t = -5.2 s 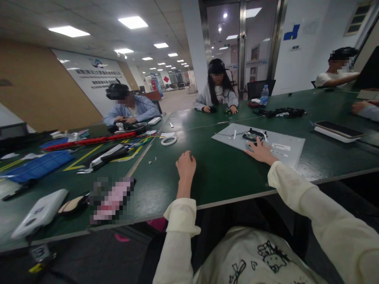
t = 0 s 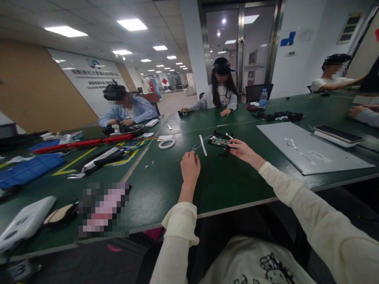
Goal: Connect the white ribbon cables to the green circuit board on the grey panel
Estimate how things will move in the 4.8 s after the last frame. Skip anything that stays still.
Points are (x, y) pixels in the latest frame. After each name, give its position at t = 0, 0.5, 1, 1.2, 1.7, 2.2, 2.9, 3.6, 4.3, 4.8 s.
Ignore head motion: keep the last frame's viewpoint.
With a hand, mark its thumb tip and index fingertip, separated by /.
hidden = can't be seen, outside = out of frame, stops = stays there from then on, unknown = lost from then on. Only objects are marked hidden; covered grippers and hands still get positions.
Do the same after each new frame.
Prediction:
green circuit board in black frame: (220, 141) (215, 148) (214, 151) (214, 149) (215, 152) (216, 150) (216, 149) (216, 149) (216, 150) (217, 156)
white strip on grey wire: (203, 145) (197, 151) (195, 157) (195, 156) (196, 161) (199, 158) (195, 156) (194, 155) (193, 156) (194, 160)
short white ribbon cable: (229, 136) (224, 140) (221, 141) (222, 141) (221, 143) (223, 142) (223, 141) (222, 142) (221, 142) (223, 150)
left hand: (196, 157)/(196, 154) (194, 154)/(193, 153) (194, 153)/(190, 151) (193, 153)/(191, 152) (194, 155)/(195, 155) (192, 154)/(193, 156) (193, 153)/(193, 152) (196, 155)/(192, 152) (193, 153)/(192, 154) (207, 158)/(208, 149)
right hand: (229, 146)/(231, 141) (225, 153)/(226, 147) (225, 156)/(225, 150) (226, 155)/(226, 149) (226, 157)/(226, 152) (227, 155)/(227, 149) (227, 155)/(228, 149) (228, 153)/(228, 148) (228, 154)/(228, 149) (226, 158)/(225, 150)

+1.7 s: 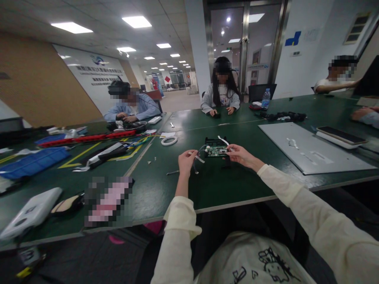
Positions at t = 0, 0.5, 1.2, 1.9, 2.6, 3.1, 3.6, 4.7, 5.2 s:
green circuit board in black frame: (217, 149) (218, 147) (218, 147) (218, 146) (218, 147) (219, 153) stops
long white ribbon strip: (292, 143) (292, 143) (292, 143) (292, 143) (292, 143) (292, 143) (292, 143) (289, 141) (281, 134)
short white ribbon cable: (223, 140) (225, 139) (225, 139) (224, 139) (224, 139) (225, 147) stops
left hand: (196, 151)/(197, 151) (194, 150)/(195, 153) (195, 149)/(195, 149) (198, 152)/(194, 149) (196, 150)/(194, 151) (209, 155)/(210, 146) (220, 161)/(223, 154) (224, 159)/(227, 151) (224, 160)/(227, 151)
right hand: (228, 155)/(228, 149) (229, 152)/(229, 147) (229, 152)/(229, 147) (230, 150)/(230, 146) (230, 151)/(230, 147) (227, 155)/(227, 148) (228, 153)/(232, 144) (293, 142)/(294, 141) (280, 132)/(278, 132)

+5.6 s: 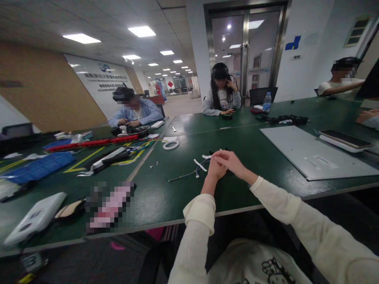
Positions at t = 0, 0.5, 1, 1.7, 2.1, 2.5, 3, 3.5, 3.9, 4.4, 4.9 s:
grey panel: (313, 151) (313, 151) (313, 151) (313, 151) (313, 151) (313, 151) (314, 150) (296, 151) (283, 152) (255, 158) (235, 161)
green circuit board in black frame: (222, 159) (222, 159) (222, 159) (222, 159) (222, 159) (222, 159) (222, 158) (222, 157) (220, 153) (221, 149) (222, 141)
long white ribbon strip: (208, 157) (210, 171) (213, 172) (213, 172) (213, 172) (213, 172) (213, 172) (209, 171) (209, 167) (208, 164) (209, 155)
short white ribbon cable: (228, 153) (228, 153) (226, 152) (226, 150) (226, 149) (226, 148) (227, 148) (227, 147) (226, 143) (226, 139) (228, 131)
left hand: (226, 164)/(228, 160) (225, 163)/(229, 158) (226, 164)/(229, 157) (225, 163)/(230, 156) (225, 163)/(230, 155) (225, 163)/(230, 155) (225, 162)/(229, 154) (225, 161)/(229, 153) (223, 157)/(228, 148) (224, 154)/(229, 146) (224, 144)/(230, 136)
right hand: (215, 159)/(212, 158) (216, 176)/(211, 172) (227, 153)/(225, 153) (229, 152)/(228, 151) (230, 152)/(226, 150) (230, 152)/(226, 150) (273, 143)/(278, 142) unknown

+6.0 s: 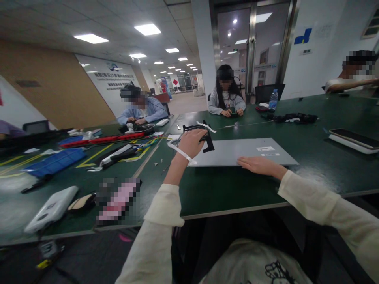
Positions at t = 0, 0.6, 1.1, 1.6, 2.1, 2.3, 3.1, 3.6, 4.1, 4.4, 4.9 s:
grey panel: (238, 153) (233, 164) (222, 169) stops
green circuit board in black frame: (199, 137) (227, 158) (229, 159) (229, 159) (225, 160) stops
long white ribbon strip: (181, 152) (213, 166) (215, 166) (216, 170) stops
short white ribbon cable: (207, 126) (234, 149) (236, 151) (234, 151) (234, 151) (234, 151) (232, 151) (233, 152) (232, 150) stops
left hand: (203, 141)/(208, 132) (229, 161)/(235, 154) (231, 162)/(235, 154) (232, 162)/(234, 155) (229, 162)/(230, 154) (229, 163)/(230, 154) (229, 160)/(231, 156) (227, 151)/(229, 147) (228, 152)/(227, 149) stops
right hand: (245, 167)/(236, 163) (243, 182)/(233, 180) (252, 166)/(245, 164) (258, 154)/(258, 148) (250, 157)/(247, 150) (250, 157)/(248, 151) (236, 151)/(236, 155) (234, 153)/(237, 158) (233, 153)/(236, 156) (235, 150)/(236, 153) (235, 152)/(236, 153)

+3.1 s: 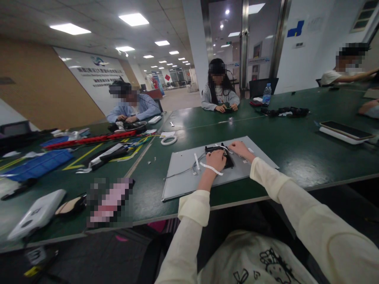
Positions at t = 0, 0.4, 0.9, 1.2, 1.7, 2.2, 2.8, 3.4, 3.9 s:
long white ribbon strip: (211, 168) (211, 168) (211, 168) (211, 168) (211, 168) (218, 152) (219, 154) (224, 139) (228, 156)
left hand: (223, 157)/(225, 153) (221, 148)/(223, 144) (222, 149)/(221, 146) (222, 149)/(221, 147) (221, 149)/(221, 148) (226, 149)/(222, 147) (224, 145)/(221, 144) (217, 129)/(226, 138) (225, 156)/(222, 164)
right hand: (230, 147)/(231, 151) (228, 150)/(232, 155) (227, 150)/(230, 153) (229, 147)/(230, 150) (229, 149)/(230, 149) (234, 151)/(236, 149) (223, 149)/(231, 160) (234, 139)/(237, 145) (232, 153)/(236, 156)

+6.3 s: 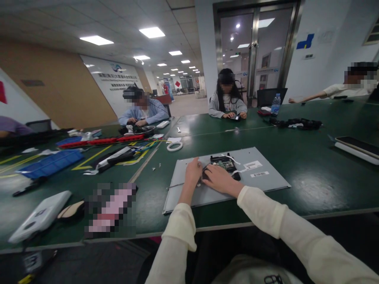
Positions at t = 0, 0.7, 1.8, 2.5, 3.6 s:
grey panel: (223, 177) (223, 177) (223, 177) (223, 177) (261, 165)
white strip on grey wire: (201, 168) (201, 169) (201, 172) (204, 175) (235, 150)
right hand: (203, 180)/(206, 175) (204, 179)/(204, 171) (204, 195)/(201, 183) (212, 206)/(206, 195) (231, 166)/(231, 160)

